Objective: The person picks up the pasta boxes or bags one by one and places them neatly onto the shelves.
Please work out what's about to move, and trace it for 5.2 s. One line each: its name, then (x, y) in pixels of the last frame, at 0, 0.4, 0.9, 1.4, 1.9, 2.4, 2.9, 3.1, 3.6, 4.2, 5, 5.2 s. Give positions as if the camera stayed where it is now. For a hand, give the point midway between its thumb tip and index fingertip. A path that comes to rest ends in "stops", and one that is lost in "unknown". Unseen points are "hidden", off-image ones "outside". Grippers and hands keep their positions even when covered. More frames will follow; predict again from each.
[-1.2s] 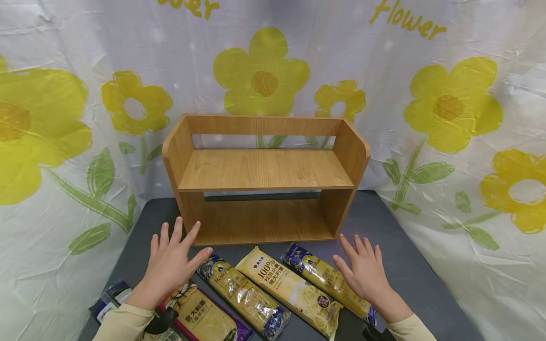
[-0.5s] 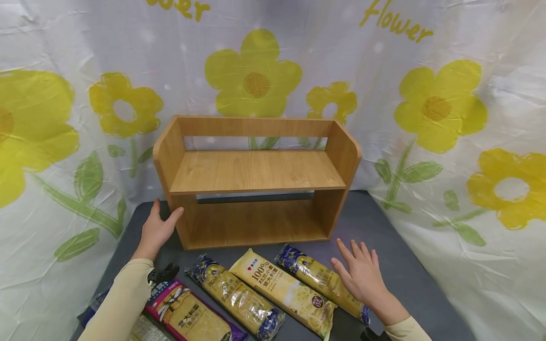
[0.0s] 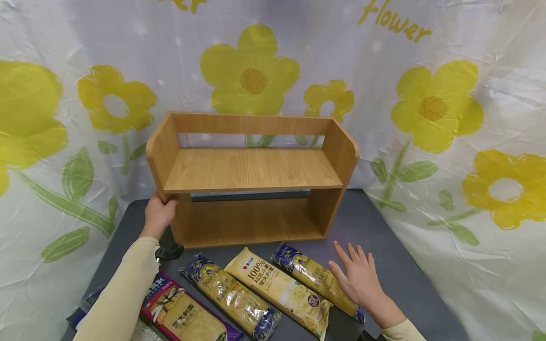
yellow spaghetti bag with blue ends: (317, 279) (317, 279) (317, 279) (317, 279) (317, 276) (316, 276) (316, 277) (315, 278) (317, 286) (325, 298) (306, 298) (292, 291)

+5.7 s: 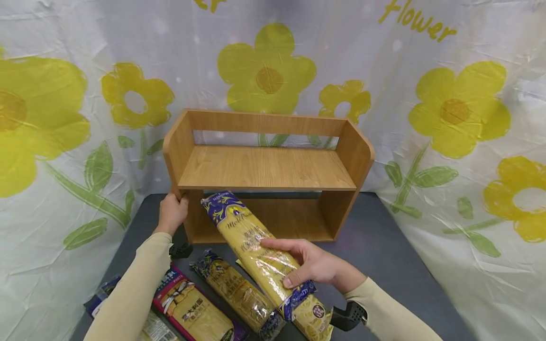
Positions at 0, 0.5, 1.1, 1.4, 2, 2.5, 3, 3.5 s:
yellow spaghetti bag with blue ends: (256, 252) (226, 197) (207, 184) (205, 181) (202, 177) (202, 178) (201, 177) (199, 174)
right hand: (266, 259) (224, 204) (201, 191) (198, 188) (195, 184) (202, 189) (185, 205) (183, 200)

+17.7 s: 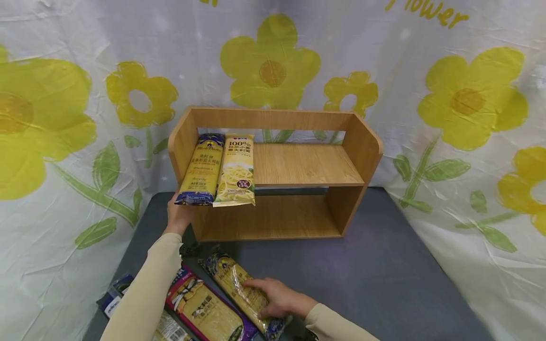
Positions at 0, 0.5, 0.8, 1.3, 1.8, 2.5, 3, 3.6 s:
clear spaghetti bag with blue ends: hidden (251, 299) (256, 304) (269, 308) (296, 304) (330, 267) (315, 216) (285, 178)

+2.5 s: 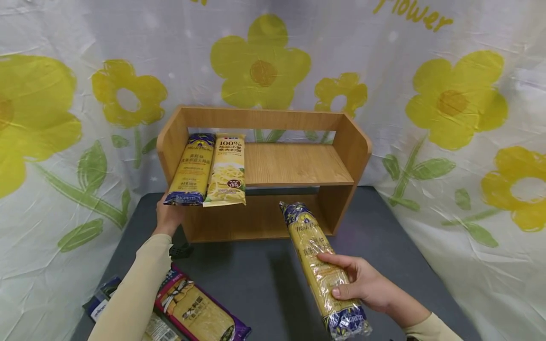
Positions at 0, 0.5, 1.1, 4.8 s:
clear spaghetti bag with blue ends: (321, 265) (305, 215) (276, 177) (260, 170)
right hand: (317, 273) (300, 218) (270, 177) (251, 176)

